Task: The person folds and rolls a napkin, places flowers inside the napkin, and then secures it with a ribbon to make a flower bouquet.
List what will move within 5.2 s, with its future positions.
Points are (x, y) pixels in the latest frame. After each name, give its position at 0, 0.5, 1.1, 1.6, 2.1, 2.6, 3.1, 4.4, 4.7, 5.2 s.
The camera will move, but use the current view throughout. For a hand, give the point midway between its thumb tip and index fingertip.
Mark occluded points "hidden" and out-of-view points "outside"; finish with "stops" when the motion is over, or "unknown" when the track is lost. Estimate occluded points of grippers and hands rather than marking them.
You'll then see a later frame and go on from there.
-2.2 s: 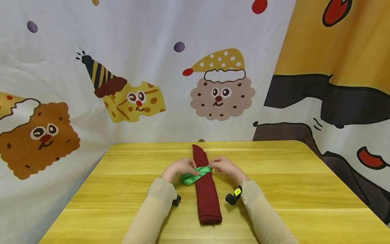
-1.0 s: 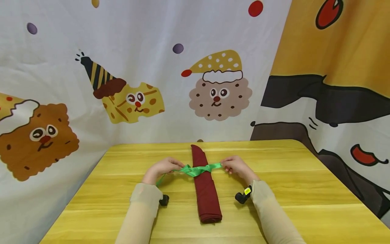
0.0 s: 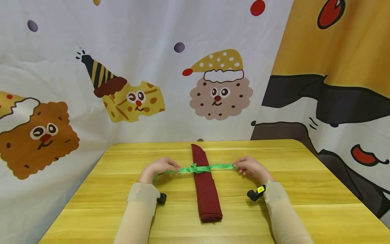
left hand: (180, 170) (175, 170) (163, 174) (160, 174) (159, 174) (159, 173) (157, 173) (156, 169) stops
right hand: (234, 167) (236, 164) (237, 164) (238, 164) (238, 163) (237, 163) (240, 163) (243, 158) stops

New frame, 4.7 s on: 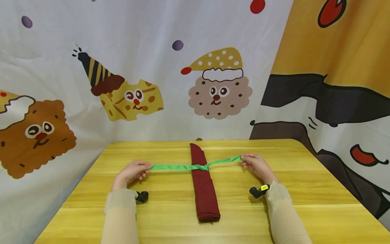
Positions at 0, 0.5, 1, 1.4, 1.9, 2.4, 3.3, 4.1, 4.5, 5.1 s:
left hand: (153, 168) (151, 167) (150, 166) (148, 168) (145, 167) (142, 163) (141, 170) (134, 172) (131, 174) (130, 177)
right hand: (243, 158) (244, 156) (246, 158) (249, 160) (253, 159) (252, 155) (256, 165) (258, 166) stops

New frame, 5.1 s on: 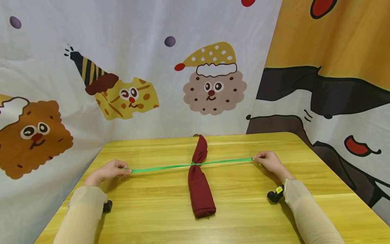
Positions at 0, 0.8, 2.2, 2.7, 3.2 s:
left hand: (127, 174) (130, 171) (118, 164) (121, 153) (124, 150)
right hand: (256, 160) (253, 162) (265, 148) (264, 146) (259, 146)

